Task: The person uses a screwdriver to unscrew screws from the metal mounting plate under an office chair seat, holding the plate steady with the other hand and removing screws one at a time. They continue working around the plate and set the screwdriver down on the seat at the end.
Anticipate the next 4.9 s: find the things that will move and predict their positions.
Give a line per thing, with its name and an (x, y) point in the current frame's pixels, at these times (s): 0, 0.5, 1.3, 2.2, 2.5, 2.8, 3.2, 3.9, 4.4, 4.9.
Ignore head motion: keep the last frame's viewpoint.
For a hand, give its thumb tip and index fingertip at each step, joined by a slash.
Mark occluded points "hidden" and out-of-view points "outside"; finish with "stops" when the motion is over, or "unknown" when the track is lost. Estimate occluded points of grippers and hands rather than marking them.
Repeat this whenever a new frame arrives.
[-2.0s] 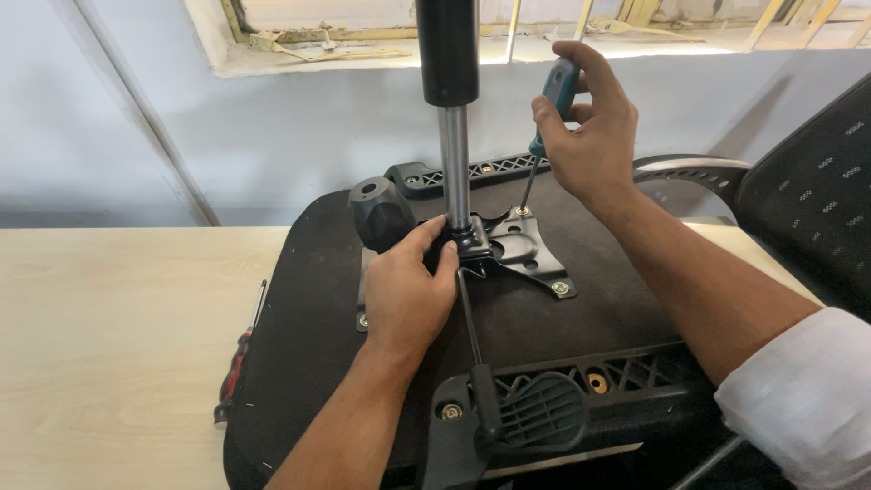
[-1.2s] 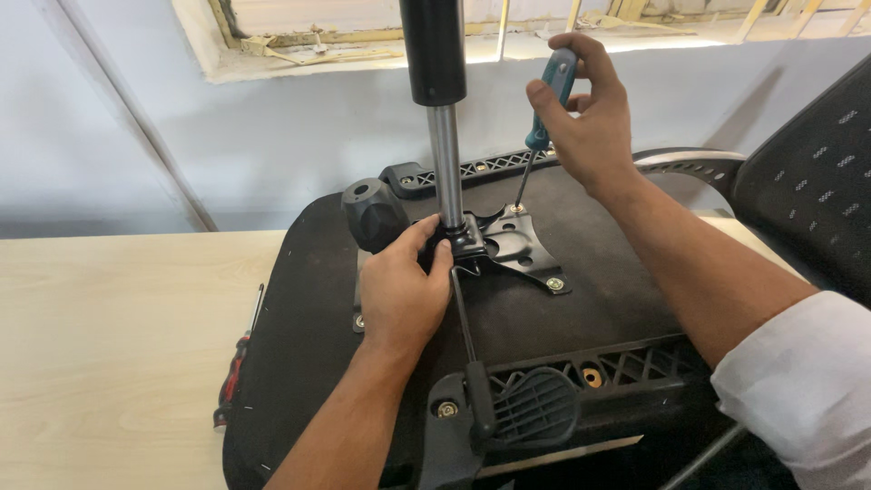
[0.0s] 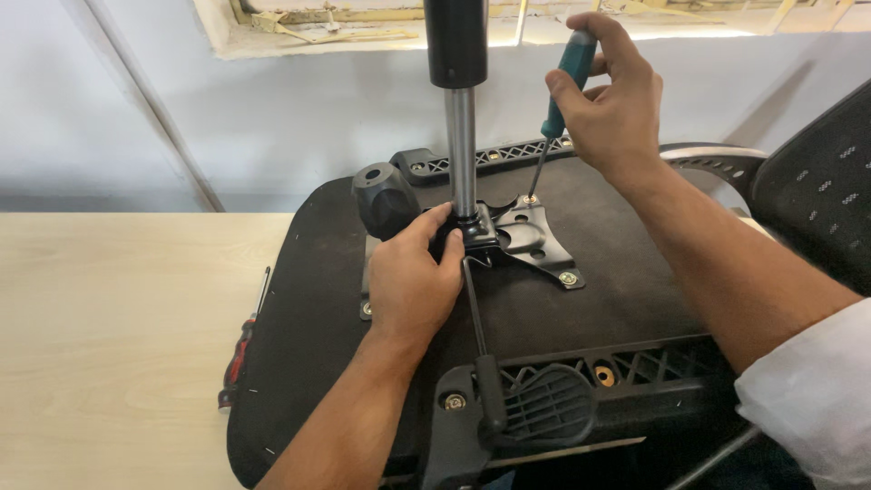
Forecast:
teal-handled screwdriver: (561, 106) (573, 107) (563, 112) (562, 117) (570, 99) (570, 155) (532, 255) (528, 265) stops
left hand: (457, 230)/(445, 202) (456, 228)/(444, 201) (454, 230)/(446, 202) (453, 233)/(445, 205) (451, 231)/(445, 206) (440, 230)/(441, 220) (424, 242)/(424, 236) (348, 268)/(351, 259) (306, 267)/(343, 374) unknown
right hand: (553, 75)/(575, 19) (562, 77)/(600, 24) (552, 87)/(584, 40) (554, 87)/(583, 51) (570, 64)/(605, 18) (576, 142)/(606, 109) (533, 279)/(548, 249) (588, 239)/(595, 227) (612, 193)/(588, 285) (621, 210)/(591, 287)

